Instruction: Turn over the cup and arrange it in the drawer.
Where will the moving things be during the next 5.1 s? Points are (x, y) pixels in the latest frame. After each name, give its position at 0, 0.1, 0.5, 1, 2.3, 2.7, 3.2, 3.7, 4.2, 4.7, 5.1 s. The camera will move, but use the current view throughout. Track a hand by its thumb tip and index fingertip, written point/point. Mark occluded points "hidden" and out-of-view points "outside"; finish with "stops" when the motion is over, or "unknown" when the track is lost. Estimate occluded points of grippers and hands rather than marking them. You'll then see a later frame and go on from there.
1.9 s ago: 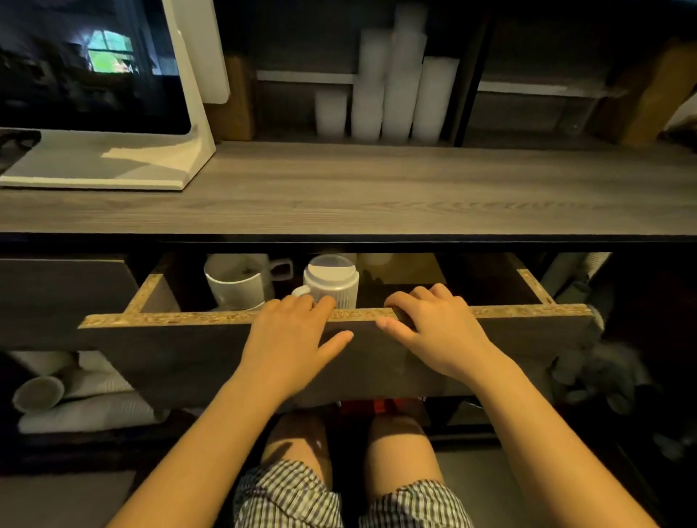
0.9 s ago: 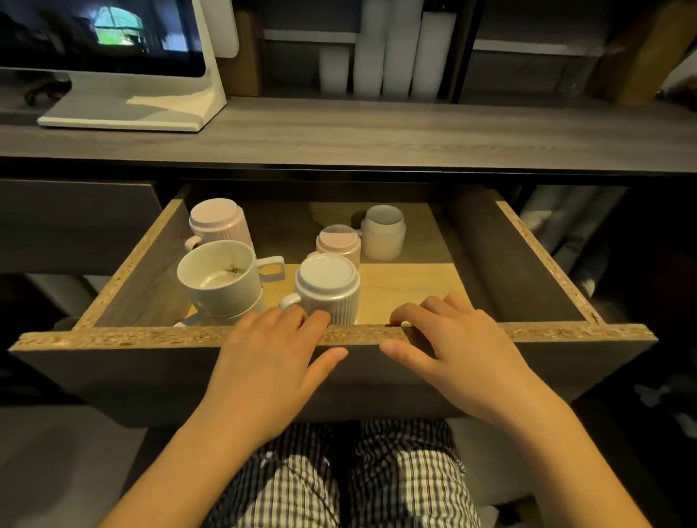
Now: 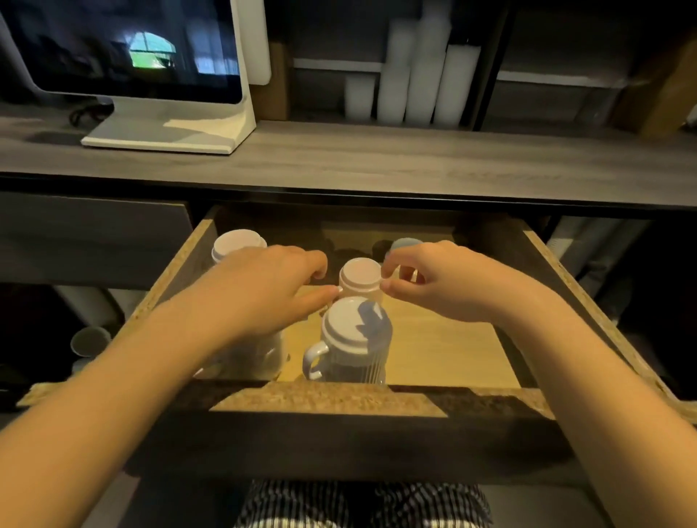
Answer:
pink ribbed mug: (239, 246) (239, 246) (239, 246) (237, 241) (290, 254) (302, 272) (322, 290) (329, 292) stops
pink ribbed mug: hidden hidden (246, 276) (246, 276) (240, 272) (255, 276) (256, 275) (254, 275) (270, 238) (270, 246) (271, 257)
left hand: (344, 283)/(333, 267) (324, 259)/(314, 245) (288, 235)/(287, 217) (247, 260)/(245, 226) (265, 256)/(269, 231) (269, 266)/(274, 246) (276, 277)/(270, 258) (272, 294)/(266, 267) (275, 250)/(276, 212) (267, 257)/(274, 223) (259, 271)/(265, 250)
right hand: (371, 279)/(373, 274) (360, 267)/(364, 265) (333, 248)/(334, 240) (275, 255)/(268, 235) (297, 274)/(290, 233) (311, 289)/(300, 254) (331, 306)/(313, 268) (323, 295)/(316, 272) (293, 263)/(286, 231) (281, 253)/(289, 241) (253, 253)/(283, 251)

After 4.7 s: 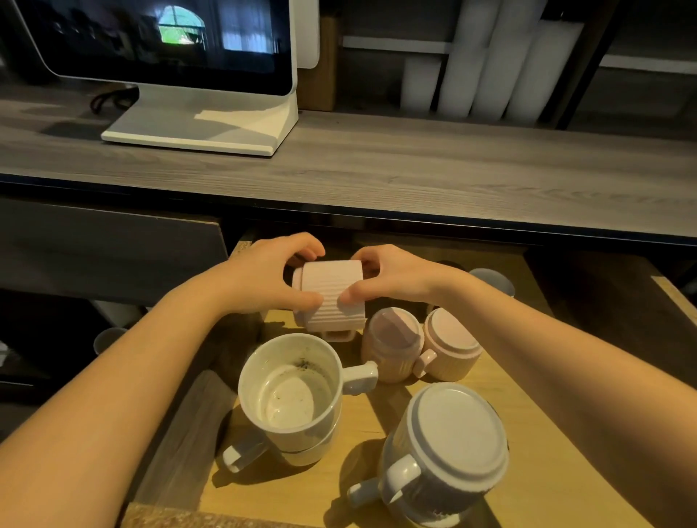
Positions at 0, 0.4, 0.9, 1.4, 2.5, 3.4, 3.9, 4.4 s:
pink ribbed mug: (392, 344) (392, 344) (392, 344) (392, 344) (392, 344) (398, 352) (425, 302) (416, 278)
pink ribbed mug: (330, 295) (326, 303) (325, 315) (325, 319) (304, 309) (338, 318) stops
left hand: (320, 301)/(328, 255) (307, 312)/(312, 281) (297, 337)/(307, 307) (312, 340)/(319, 299) (313, 295)/(314, 271) (407, 363)/(405, 318) (428, 311)/(427, 268) (401, 285)/(406, 251)
right hand: (336, 295)/(343, 274) (299, 289)/(332, 283) (286, 306)/(324, 301) (340, 301)/(333, 298) (364, 286)/(359, 286) (452, 360)/(439, 323) (443, 340)/(430, 273) (429, 311)/(433, 242)

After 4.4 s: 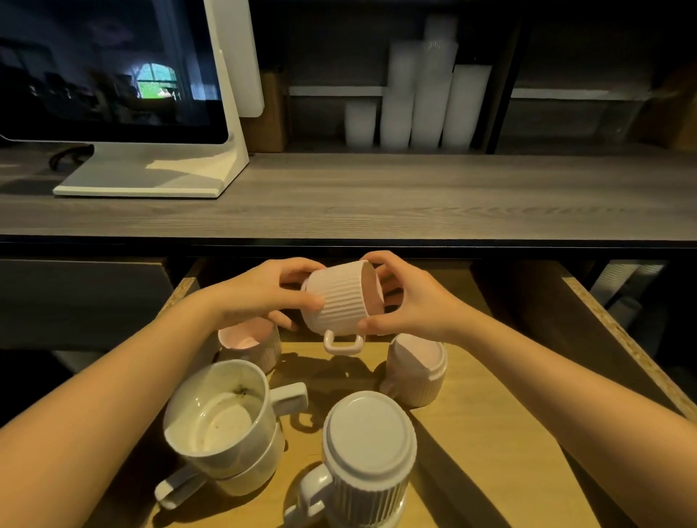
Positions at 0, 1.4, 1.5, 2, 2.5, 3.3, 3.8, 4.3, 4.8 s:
pink ribbed mug: (342, 298) (327, 344) (326, 344) (350, 353) stops
pink ribbed mug: (249, 342) (257, 344) (257, 344) (265, 333) stops
pink ribbed mug: (416, 369) (416, 369) (416, 369) (416, 369) (416, 369) (444, 382) (489, 371) (497, 364) (499, 357)
smooth white mug: (425, 303) (425, 303) (425, 303) (425, 303) (425, 303) (425, 303) (428, 320) (421, 331) (427, 354)
left hand: (327, 306)/(334, 274) (270, 351)/(279, 308) (269, 349)/(280, 308) (299, 328)/(304, 294) (390, 333)/(390, 311) (410, 344)/(413, 336) (432, 330)/(427, 289) (437, 341)/(424, 300) (439, 363)/(440, 312)
right hand: (354, 328)/(354, 263) (319, 361)/(314, 331) (317, 358)/(313, 331) (364, 322)/(365, 298) (446, 325)/(441, 311) (439, 390)/(431, 348) (492, 378)/(482, 344) (497, 365)/(486, 329) (501, 367)/(476, 319)

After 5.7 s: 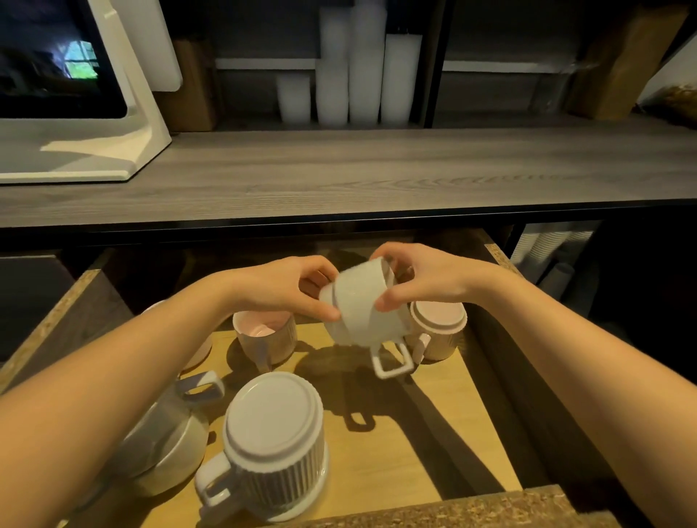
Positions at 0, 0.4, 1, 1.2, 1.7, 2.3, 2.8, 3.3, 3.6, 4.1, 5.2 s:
pink ribbed mug: (437, 329) (437, 329) (437, 329) (437, 329) (433, 324) (432, 327) (395, 313) (375, 295) (361, 308) (356, 316) (355, 318)
smooth white mug: (367, 304) (413, 363) (479, 411) (479, 415) (484, 419) stops
left hand: (344, 316)/(350, 282) (364, 362)/(387, 339) (411, 398)/(447, 368) (409, 402)/(446, 374) (397, 366)/(409, 355) (384, 352)/(383, 342) (387, 345)/(388, 306) (375, 308)/(368, 265) (377, 322)/(368, 265) (364, 334)/(360, 275) (361, 331)/(359, 286)
right hand: (369, 309)/(363, 267) (379, 368)/(397, 325) (441, 419)/(446, 373) (442, 420)/(451, 380) (429, 318)/(438, 304) (406, 320)/(424, 298) (392, 312)/(391, 278) (391, 303)/(382, 282) (366, 294)/(366, 302) (366, 302)/(362, 304) (368, 305)/(370, 302)

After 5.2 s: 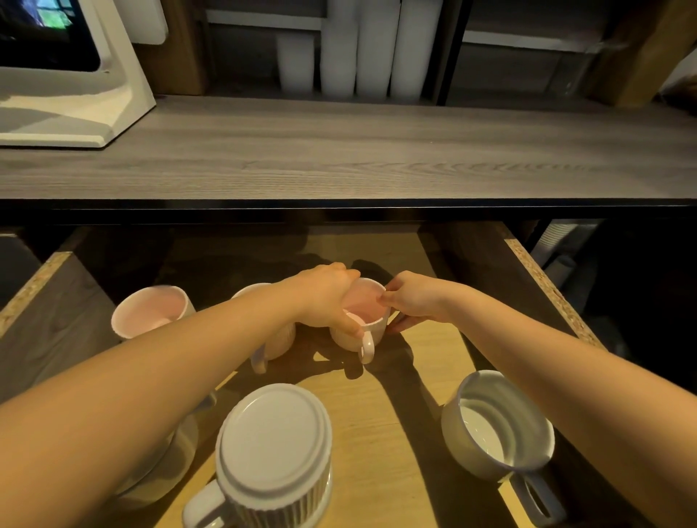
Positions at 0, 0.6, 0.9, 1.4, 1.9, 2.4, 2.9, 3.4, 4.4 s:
pink ribbed mug: (360, 315) (354, 326) (348, 330) stops
white mug with stained interior: (142, 449) (142, 449) (142, 449) (142, 449) (116, 423) (116, 417) (107, 375) (251, 319) (377, 387)
left hand: (366, 330)/(364, 279) (293, 301)/(295, 272) (215, 329)/(227, 293) (116, 370)/(143, 334) (107, 491)/(161, 357) (110, 477)/(160, 344) (117, 421)/(160, 289) (268, 342)/(292, 244) (371, 402)/(381, 324)
right hand: (374, 300)/(375, 296) (327, 285)/(333, 275) (244, 308)/(243, 286) (179, 353)/(173, 334) (168, 393)/(185, 390) (184, 386)/(193, 379) (194, 357)/(203, 349) (286, 330)/(268, 244) (381, 421)/(373, 331)

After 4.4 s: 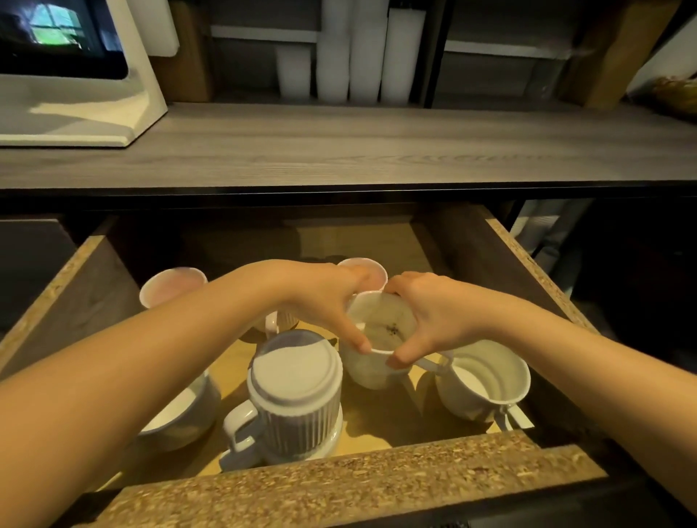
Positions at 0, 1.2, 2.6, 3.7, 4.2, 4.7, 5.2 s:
white mug with stained interior: (378, 339) (389, 373) (386, 381) stops
white ribbed mug: (295, 388) (295, 388) (295, 388) (333, 306) (365, 265) (380, 281) (408, 290)
left hand: (373, 349)/(379, 291) (358, 325)/(372, 339) (276, 332)/(277, 337) (298, 299)/(292, 337) (336, 258)/(341, 288) (369, 251)/(360, 258) (395, 289)/(400, 248)
right hand: (382, 363)/(373, 295) (396, 334)/(395, 341) (307, 330)/(305, 327) (329, 338)/(303, 256) (369, 307)/(355, 222) (390, 265)/(396, 220) (400, 285)/(410, 244)

